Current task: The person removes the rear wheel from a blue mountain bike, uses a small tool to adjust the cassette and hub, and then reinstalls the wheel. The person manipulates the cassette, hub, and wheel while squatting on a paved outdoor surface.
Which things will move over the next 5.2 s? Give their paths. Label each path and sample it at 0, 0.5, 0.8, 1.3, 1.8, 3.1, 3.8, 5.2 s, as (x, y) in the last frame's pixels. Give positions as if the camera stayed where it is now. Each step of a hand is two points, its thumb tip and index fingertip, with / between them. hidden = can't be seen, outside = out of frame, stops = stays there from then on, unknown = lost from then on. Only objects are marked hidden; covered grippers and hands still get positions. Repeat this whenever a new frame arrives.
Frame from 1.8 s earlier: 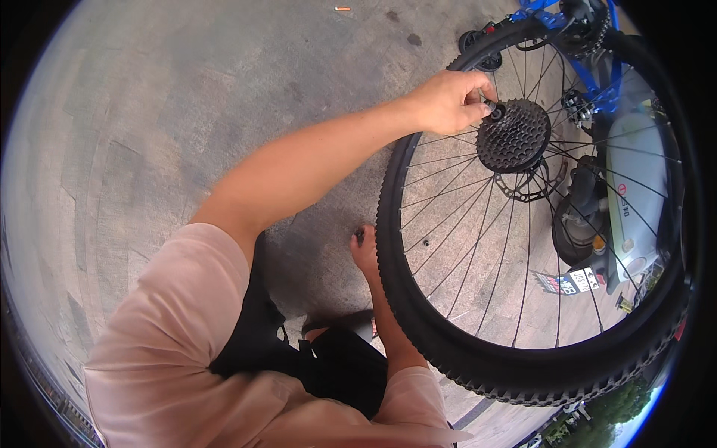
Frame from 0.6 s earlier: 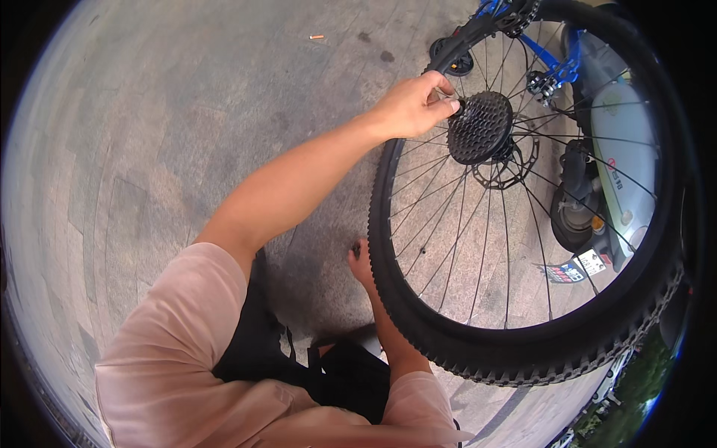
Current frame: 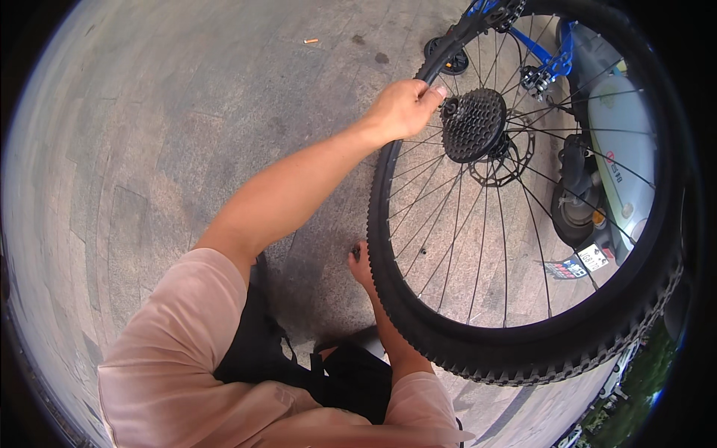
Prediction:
small dark metal axle nut: (439, 99) (444, 102) (444, 101) (446, 103) (449, 104) (439, 95) hidden (401, 95)
left hand: (438, 107)/(427, 102) (448, 110)/(441, 98) (452, 99)/(441, 109) (448, 105)/(442, 98) (448, 105)/(437, 101) (437, 104)/(432, 88) (336, 195)/(330, 187) (394, 89)/(412, 86)
right hand: (350, 254)/(358, 247) (351, 254)/(358, 248) (352, 255)/(359, 248) (352, 255)/(359, 249) (351, 253)/(359, 247) (349, 252)/(356, 245) (338, 247)/(346, 240) (336, 256)/(343, 247)

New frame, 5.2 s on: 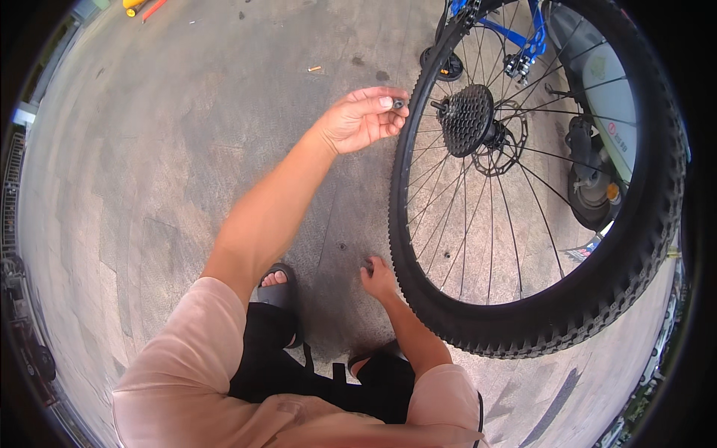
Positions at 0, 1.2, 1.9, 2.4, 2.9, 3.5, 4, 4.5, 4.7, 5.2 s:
small dark metal axle nut: (398, 104) (421, 94) (424, 96) (391, 116) (396, 150) (400, 147) (404, 140) (406, 119) (418, 101) (449, 103)
left hand: (390, 99)/(405, 94) (409, 93)/(426, 84) (407, 91)/(427, 84) (378, 109)/(397, 105) (385, 146)/(400, 141) (392, 141)/(406, 136) (397, 130)/(409, 133) (404, 117)/(407, 115) (422, 102)/(421, 99) (441, 107)/(441, 101)
right hand: (363, 269)/(369, 260) (364, 266)/(370, 259) (365, 266)/(370, 258) (368, 188)/(372, 181) (405, 155)/(404, 152) (400, 157)/(408, 149) (401, 153)/(405, 145) (388, 178)/(399, 164) (343, 222)/(346, 215) (388, 277)/(389, 277)

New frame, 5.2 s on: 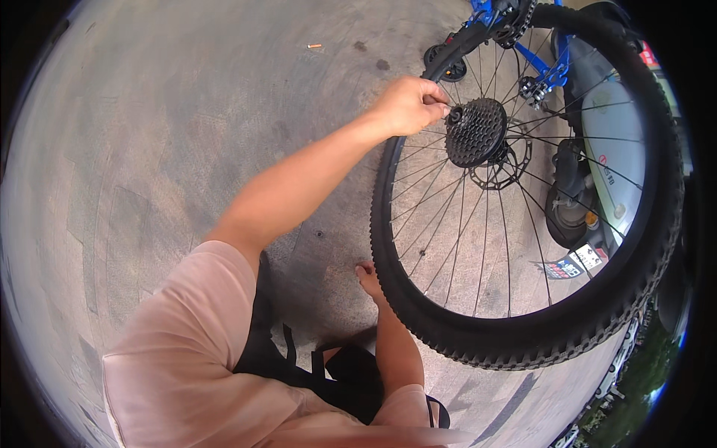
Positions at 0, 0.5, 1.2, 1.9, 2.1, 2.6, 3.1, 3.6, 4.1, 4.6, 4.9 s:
small dark metal axle nut: (447, 108) (443, 108) (438, 108) (441, 108) (440, 109) (437, 105) (447, 113) (450, 113) (439, 108) (426, 103) (426, 103)
left hand: (439, 110)/(439, 104) (438, 114)/(442, 103) (436, 113)/(440, 102) (436, 101)/(445, 91) (431, 107)/(431, 99) (438, 103)/(443, 95) (441, 109)/(444, 100) (444, 118)/(443, 107) (436, 110)/(431, 105) (426, 101)/(415, 109) (426, 102)/(422, 105)
right hand: (355, 267)/(356, 267) (460, 250)/(462, 248) (444, 253)/(444, 256) (443, 255)/(446, 254) (444, 254)/(446, 254) (447, 258)/(449, 257) (458, 269)/(459, 268) (456, 267)/(458, 266) (494, 197)/(490, 190) (492, 149)/(484, 150) (490, 148)/(484, 148)

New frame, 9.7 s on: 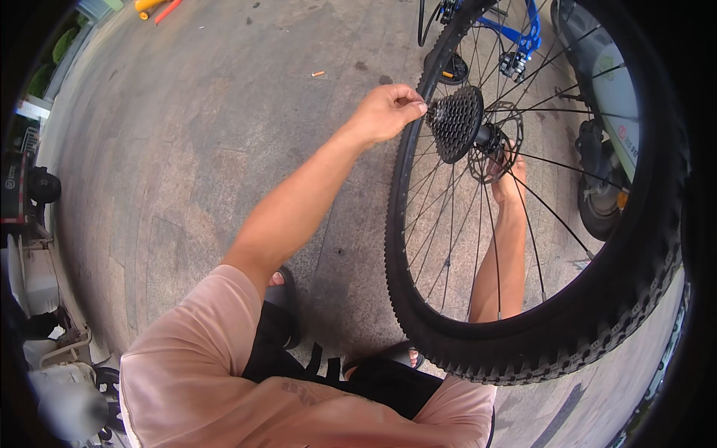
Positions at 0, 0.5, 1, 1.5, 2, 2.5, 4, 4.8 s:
small dark metal axle nut: (429, 110) (431, 107) (434, 104) (444, 109) (441, 108) (436, 110) stops
left hand: (423, 113)/(419, 107) (428, 105)/(425, 101) (432, 101)/(425, 100) (441, 111)/(434, 104) (435, 110)/(428, 109) (434, 108)/(429, 102) (432, 110)/(431, 104) (422, 106)/(429, 105)

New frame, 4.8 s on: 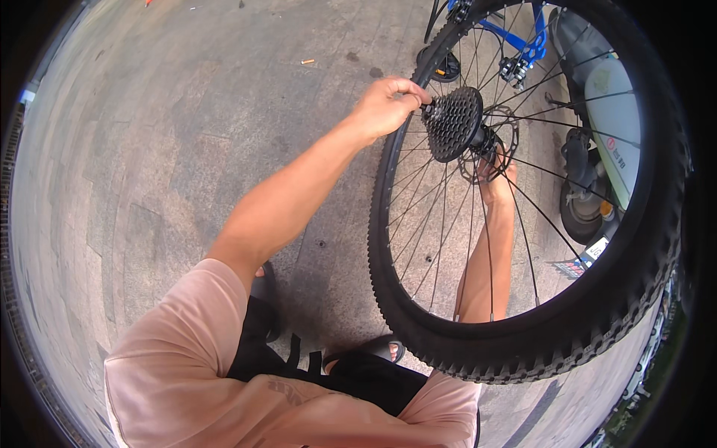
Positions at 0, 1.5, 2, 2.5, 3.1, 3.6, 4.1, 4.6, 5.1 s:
small dark metal axle nut: (428, 106) (434, 106) (434, 109) (440, 108) (446, 109) (443, 110) (441, 110) (435, 110) (428, 110)
left hand: (417, 102)/(425, 102) (429, 99)/(427, 103) (435, 109)/(430, 108) (433, 112)/(427, 109) (440, 112)/(432, 115) (439, 114)/(432, 111) (438, 115)/(431, 111) (431, 112)/(426, 110) (425, 110)/(419, 109)
right hand: (501, 142)/(493, 152) (504, 149)/(498, 145) (502, 148)/(495, 147) (505, 149)/(500, 149) (513, 152)/(506, 153) (510, 153)/(504, 154) (510, 154)/(505, 155) (503, 149)/(497, 149) (493, 147)/(489, 152)

